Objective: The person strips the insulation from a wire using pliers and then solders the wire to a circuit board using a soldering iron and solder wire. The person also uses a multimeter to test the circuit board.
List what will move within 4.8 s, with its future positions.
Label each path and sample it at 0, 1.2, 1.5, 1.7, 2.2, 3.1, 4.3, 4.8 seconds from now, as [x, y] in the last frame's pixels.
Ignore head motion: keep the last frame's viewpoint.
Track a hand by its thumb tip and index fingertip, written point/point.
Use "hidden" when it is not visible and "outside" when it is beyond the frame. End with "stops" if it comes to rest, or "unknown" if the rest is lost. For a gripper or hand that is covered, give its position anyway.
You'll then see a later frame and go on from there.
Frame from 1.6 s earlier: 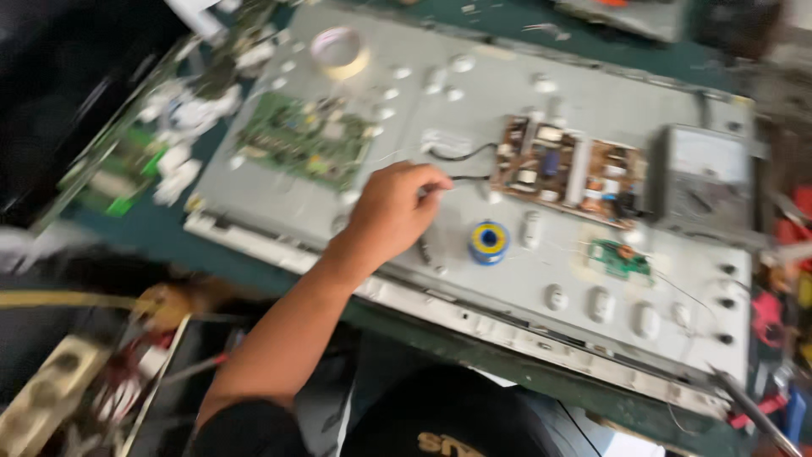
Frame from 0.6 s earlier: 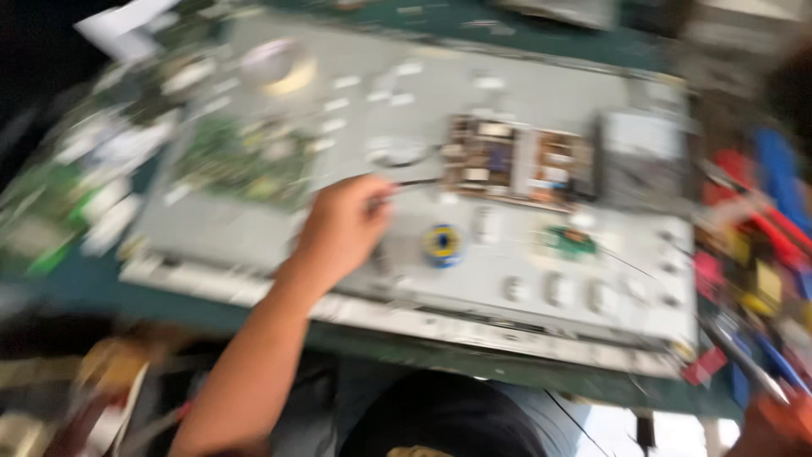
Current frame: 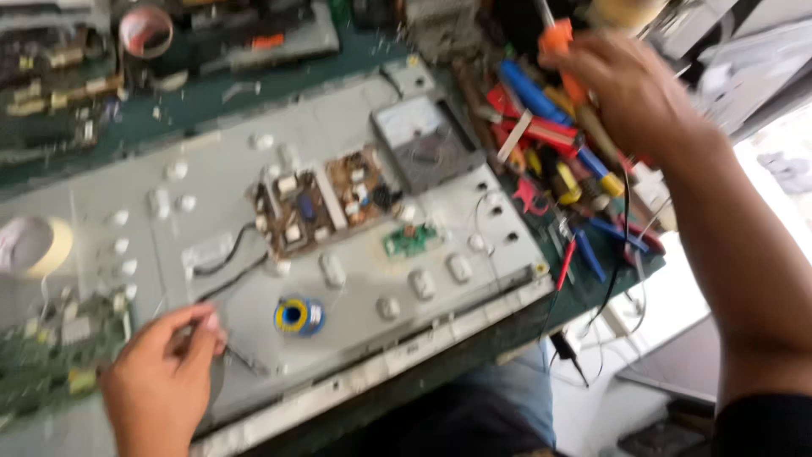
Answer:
orange-handled soldering iron: [562, 57] [486, 58] [475, 58] stops
small wire bundle with white connector: [241, 90] [241, 90] [241, 90] [241, 90] [305, 118] [400, 204] [394, 208] [396, 210]
long thin white wire: [203, 320] [224, 306] [247, 291] hidden hidden [225, 261] stops
left hand: [210, 314]/[212, 305] [209, 310]/[205, 294] [225, 310]/[221, 295] [217, 306]/[217, 289] [235, 305]/[237, 288] [387, 223]/[387, 217] [389, 231]/[370, 205] [379, 233]/[368, 213]
right hand: [579, 72]/[547, 49] [345, 47]/[341, 48] [275, 73]/[265, 78] [276, 71]/[256, 90] [330, 104]/[325, 101] [422, 204]/[417, 194] [419, 202]/[412, 190] [424, 208]/[412, 186]

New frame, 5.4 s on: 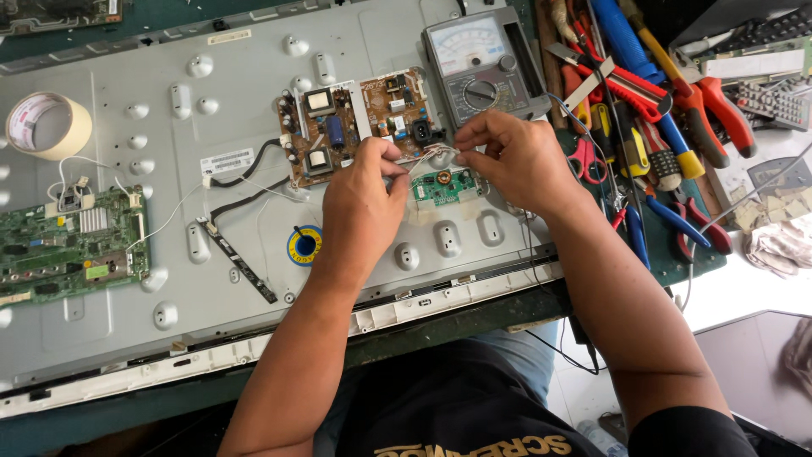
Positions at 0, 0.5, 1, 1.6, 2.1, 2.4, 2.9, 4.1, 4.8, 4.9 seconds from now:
blue-handled cutting pliers: [651, 213] [651, 213] [651, 213] [651, 213] [651, 213] [651, 213] [651, 213] [730, 188] [569, 234] [568, 224]
small wire bundle with white connector: [431, 152] [436, 150] [458, 147] [465, 263] [454, 313] [458, 335] [404, 316] [433, 286] [482, 284] [477, 276]
left hand: [402, 179]/[393, 157] [407, 179]/[413, 168] [410, 191]/[440, 174] [462, 304]/[468, 287] [470, 337]/[469, 324] [467, 340]/[469, 339] [420, 333]/[426, 325] [436, 295]/[439, 290] [473, 285]/[481, 281] [457, 280]/[468, 273]
right hand: [465, 159]/[462, 138] [466, 156]/[467, 133] [486, 160]/[496, 128] [495, 293]/[509, 260] [498, 323]/[492, 320] [513, 346]/[505, 357] [658, 260]/[667, 256] [730, 209]/[745, 214] [508, 281]/[554, 282] [505, 271]/[555, 271]

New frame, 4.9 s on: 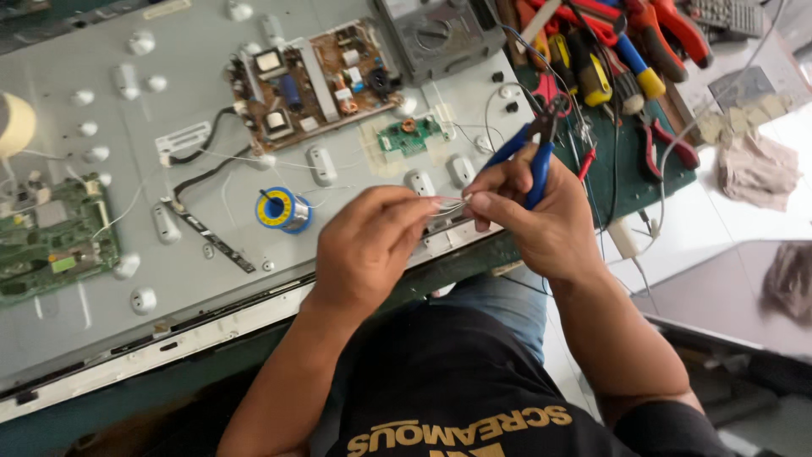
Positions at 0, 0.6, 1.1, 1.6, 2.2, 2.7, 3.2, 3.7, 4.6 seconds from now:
blue-handled cutting pliers: [533, 142] [498, 150] [503, 132] [492, 136] [505, 125] [496, 125] [494, 129] [493, 128] [501, 123]
small wire bundle with white connector: [450, 207] [414, 145] [417, 152] [427, 167] [435, 156] [427, 161] [422, 166] [423, 164] [430, 161]
left hand: [428, 208]/[437, 198] [443, 174]/[436, 161] [407, 147]/[405, 121] [416, 157]/[421, 141] [394, 165]/[394, 146] [414, 189]/[412, 166] [401, 162]/[399, 137] [406, 157]/[396, 128] [410, 179]/[393, 119]
right hand: [477, 198]/[525, 191] [458, 170]/[487, 178] [440, 183]/[487, 176] [425, 204]/[479, 188] [438, 187]/[491, 174] [433, 189]/[485, 176] [431, 196]/[483, 180] [431, 196]/[484, 179] [433, 188]/[486, 174]

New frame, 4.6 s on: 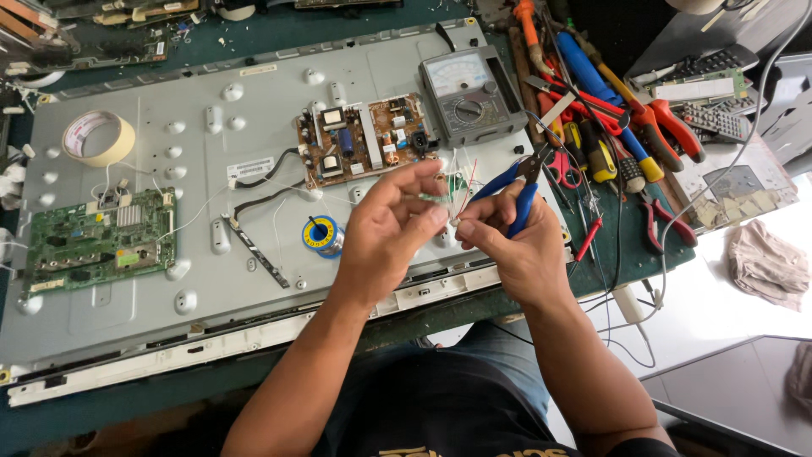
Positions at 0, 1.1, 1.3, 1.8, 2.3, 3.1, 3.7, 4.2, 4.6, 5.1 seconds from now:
blue-handled cutting pliers: [520, 180] [518, 171] [519, 172] [524, 175] [531, 195] [505, 204] [505, 203] [506, 224] [507, 209] [500, 226]
small wire bundle with white connector: [459, 203] [466, 213] [468, 214] [476, 211] [477, 220] [460, 244] [463, 242] [448, 265] [447, 257] [416, 223]
left hand: [443, 214]/[434, 167] [446, 235]/[436, 207] [445, 234]/[436, 206] [452, 232]/[443, 214] [462, 234]/[458, 221] [446, 265]/[435, 256] [438, 277]/[441, 273] [440, 282]/[434, 268] [429, 269]/[428, 258] [401, 241]/[394, 226]
right hand: [459, 227]/[505, 220] [459, 226]/[506, 213] [456, 231]/[506, 214] [469, 228]/[510, 213] [455, 239]/[510, 232] [453, 248]/[495, 239] [450, 258]/[497, 244] [442, 273]/[489, 268] [447, 261]/[494, 251] [500, 249]/[497, 259]

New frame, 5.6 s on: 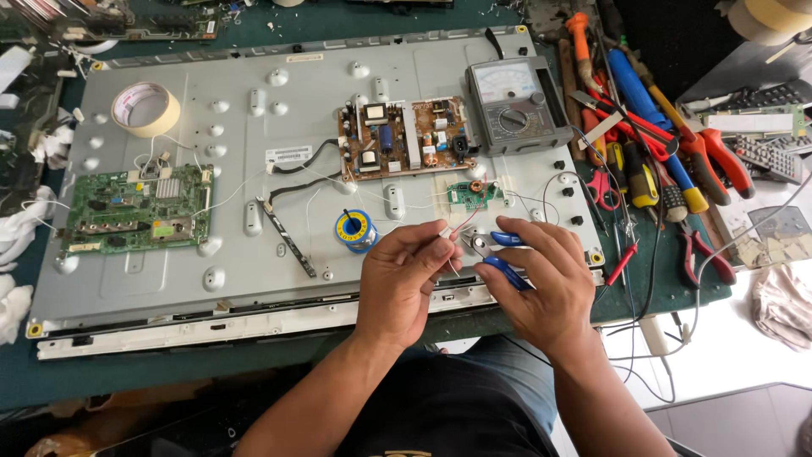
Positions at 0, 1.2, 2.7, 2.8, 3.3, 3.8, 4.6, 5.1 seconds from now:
blue-handled cutting pliers: [497, 251] [504, 251] [600, 196] [617, 201] [622, 189] [648, 208] [486, 343] [517, 340]
small wire bundle with white connector: [458, 230] [470, 231] [304, 164] [294, 174] [301, 189] stops
left hand: [447, 249]/[441, 223] [459, 251]/[453, 229] [305, 182]/[307, 175] [286, 177]/[288, 171] [435, 184]/[437, 188] [442, 179]/[442, 183] [450, 371]/[453, 348] [480, 377]/[480, 361]
right hand: [479, 264]/[495, 258] [488, 259]/[503, 258] [578, 207]/[599, 214] [602, 204]/[623, 218] [608, 194]/[627, 203] [634, 218]/[639, 228] [468, 354]/[476, 351] [507, 360]/[504, 349]

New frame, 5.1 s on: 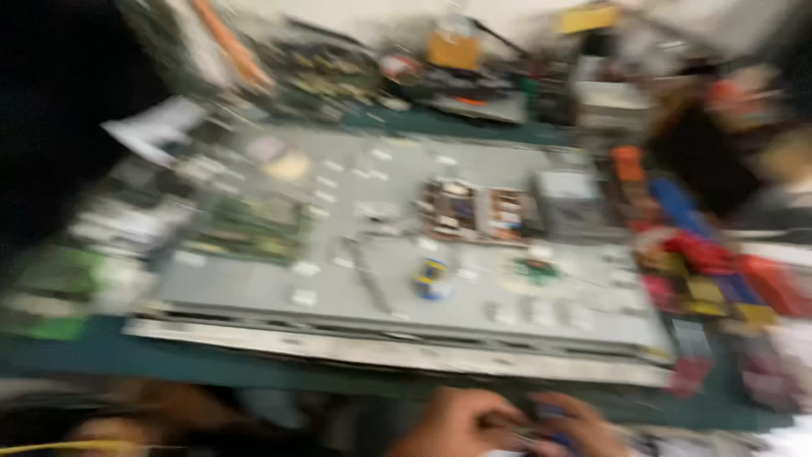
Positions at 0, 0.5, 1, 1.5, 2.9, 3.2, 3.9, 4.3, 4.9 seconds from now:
blue-handled cutting pliers: [548, 421] [582, 385] [558, 374] [552, 367] [550, 380] [561, 384] [551, 372] [546, 365] [540, 367]
short piece of thin wire: hidden [487, 366] [511, 355] [512, 366] [515, 361] [524, 374] [521, 356] [518, 349] [517, 347]
left hand: [520, 437]/[519, 423] [494, 345]/[490, 327] [510, 348]/[505, 333] [521, 358]/[514, 342] [508, 343]/[508, 336] [503, 365]/[505, 344] [512, 347]/[509, 337] [513, 350]/[513, 341] [514, 350]/[513, 345]
right hand: [537, 440]/[533, 430] [527, 402]/[550, 381] [548, 382]/[554, 376] [540, 373]/[550, 381] [525, 371]/[536, 382] [541, 383]/[545, 391] [542, 379]/[534, 373] [532, 371]/[538, 374] [531, 370]/[543, 387]

